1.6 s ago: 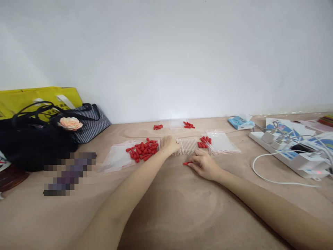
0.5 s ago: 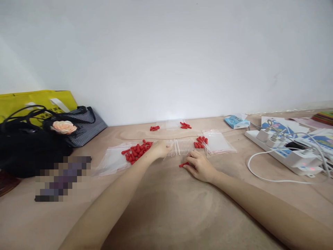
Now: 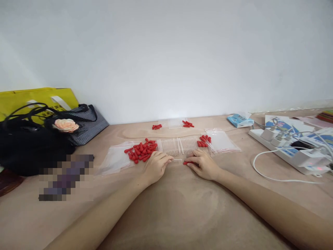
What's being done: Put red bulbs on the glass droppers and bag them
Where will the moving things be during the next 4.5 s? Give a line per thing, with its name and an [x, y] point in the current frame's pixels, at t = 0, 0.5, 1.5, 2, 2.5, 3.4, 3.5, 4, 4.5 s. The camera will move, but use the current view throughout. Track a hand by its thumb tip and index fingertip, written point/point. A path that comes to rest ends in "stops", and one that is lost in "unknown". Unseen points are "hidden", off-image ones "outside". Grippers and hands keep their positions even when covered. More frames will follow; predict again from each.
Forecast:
red rubber bulb: [186, 162] [182, 157] [184, 161] [182, 163] [181, 162] [183, 163] [183, 163] [185, 152] [210, 138]
clear glass dropper tube: [175, 160] [172, 158] [175, 161] [174, 162] [173, 162] [175, 164] [175, 164] [177, 157] [214, 146]
left hand: [170, 160]/[173, 161] [167, 159]/[169, 161] [168, 162]/[176, 163] [167, 164]/[175, 165] [170, 164]/[174, 165] [173, 164]/[172, 169] [173, 164]/[172, 169] [174, 160]/[174, 166] [175, 162]/[175, 164]
right hand: [188, 165]/[185, 163] [184, 160]/[181, 160] [182, 163]/[180, 165] [180, 166]/[180, 165] [178, 165]/[177, 165] [180, 166]/[181, 167] [180, 166]/[180, 167] [181, 155]/[180, 152] [212, 135]/[209, 133]

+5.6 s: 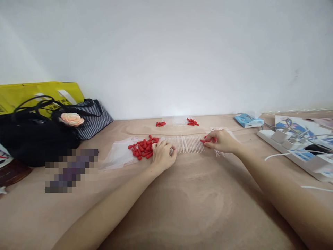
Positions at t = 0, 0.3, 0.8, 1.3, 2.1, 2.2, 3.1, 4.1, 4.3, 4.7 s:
red rubber bulb: [204, 141] [189, 163] [189, 162] [189, 161] [188, 157] [188, 157] [189, 162] stops
clear glass dropper tube: hidden hidden hidden [179, 146] [177, 158] [177, 158] [179, 162] stops
left hand: [176, 150]/[175, 151] [185, 143]/[180, 142] [185, 141]/[178, 139] [176, 148]/[176, 150] [171, 158]/[175, 159] [171, 159]/[176, 159] [169, 162]/[178, 163] [173, 162]/[177, 163] stops
right hand: [206, 144]/[206, 145] [195, 167]/[191, 166] [190, 168]/[192, 165] [187, 167]/[187, 161] [187, 159]/[184, 158] [187, 159]/[184, 159] [186, 164]/[186, 167] [185, 163]/[183, 160] [185, 163]/[185, 162] [185, 164]/[185, 164]

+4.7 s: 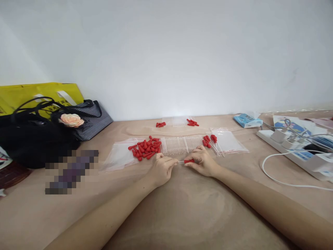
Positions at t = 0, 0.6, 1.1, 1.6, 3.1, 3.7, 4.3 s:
red rubber bulb: [189, 161] [189, 147] [213, 133] hidden hidden hidden hidden
clear glass dropper tube: [180, 162] [180, 156] [217, 144] hidden hidden hidden hidden
red rubber bulb: hidden hidden hidden [207, 144] [188, 158] [185, 159] [185, 163]
left hand: [174, 163]/[179, 165] [177, 161]/[180, 161] [178, 165]/[180, 166] [178, 165]/[175, 168] [169, 160]/[170, 162] [167, 159]/[172, 161] [168, 161]/[175, 163]
right hand: [186, 165]/[186, 164] [185, 151]/[183, 147] [213, 136]/[214, 132] [207, 149]/[211, 145] [188, 164]/[186, 157] [184, 161]/[183, 161] [184, 165]/[182, 166]

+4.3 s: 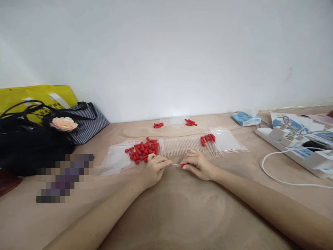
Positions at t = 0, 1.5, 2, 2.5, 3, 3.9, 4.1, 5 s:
red rubber bulb: [184, 165] [186, 161] [186, 161] [203, 133] [212, 136] hidden hidden hidden
clear glass dropper tube: [174, 165] [177, 162] [177, 162] [193, 145] [216, 146] hidden hidden hidden
red rubber bulb: [203, 141] [203, 141] [203, 141] [203, 141] [203, 141] [204, 140] [198, 142] [183, 161]
left hand: [166, 164]/[174, 165] [173, 163]/[177, 163] [173, 164]/[176, 165] [173, 162]/[175, 154] [174, 164]/[177, 164] [166, 144]/[160, 143] [166, 144]/[159, 142] [169, 139]/[166, 142]
right hand: [183, 167]/[180, 168] [183, 165]/[181, 162] [186, 163]/[184, 162] [202, 131]/[201, 126] [208, 134]/[209, 131] [206, 142]/[210, 148] [199, 144]/[204, 150] [184, 163]/[185, 162]

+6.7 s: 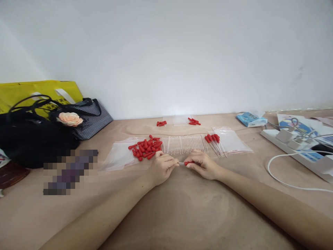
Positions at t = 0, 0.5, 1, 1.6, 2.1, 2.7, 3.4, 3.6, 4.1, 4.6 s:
red rubber bulb: [188, 163] [187, 164] [185, 163] [189, 161] [188, 163] [189, 153] [214, 133] [214, 136] hidden hidden
clear glass dropper tube: [180, 163] [180, 164] [178, 164] [179, 162] [179, 164] [179, 158] [219, 145] [219, 146] hidden hidden
left hand: [178, 163]/[179, 166] [178, 165]/[179, 167] [178, 164]/[178, 168] [178, 163]/[178, 166] [179, 165]/[178, 168] [179, 160]/[178, 166] [179, 160]/[179, 163] [178, 160]/[179, 163] [165, 151]/[164, 150] [159, 146]/[159, 146]
right hand: [187, 166]/[185, 168] [185, 167]/[183, 166] [183, 166]/[182, 166] [185, 165]/[184, 163] [184, 168]/[183, 167] [185, 159]/[184, 155] [212, 135]/[213, 132] [210, 137]/[211, 136] [206, 143]/[209, 149] [204, 141]/[206, 146]

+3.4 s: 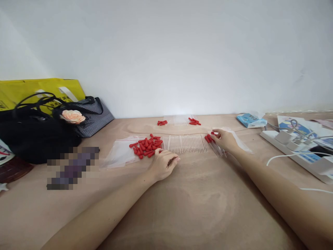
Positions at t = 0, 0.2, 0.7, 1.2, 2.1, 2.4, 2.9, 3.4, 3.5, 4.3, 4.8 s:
red rubber bulb: hidden hidden hidden [156, 143] [173, 155] [174, 155] [174, 158] [176, 161] [176, 161] [176, 157] [175, 161]
clear glass dropper tube: hidden hidden hidden [203, 143] [183, 156] [184, 156] [182, 158] [184, 161] [184, 161] [186, 158] [184, 161]
left hand: [179, 159]/[179, 161] [178, 159]/[178, 161] [165, 150]/[164, 149] [160, 144]/[159, 145] [176, 158]/[176, 154] [175, 157]/[177, 157] [175, 158]/[176, 160] [177, 161]/[178, 164] [177, 161]/[178, 164] [177, 161]/[179, 157] [179, 161]/[178, 164]
right hand: [212, 135]/[213, 132] [209, 137]/[211, 136] [205, 142]/[208, 149] [204, 140]/[206, 146] [188, 158]/[189, 160] [188, 159]/[188, 160] [186, 161]/[182, 160] [187, 161]/[187, 163] [187, 162]/[187, 164] [187, 159]/[187, 159] [184, 162]/[184, 165]

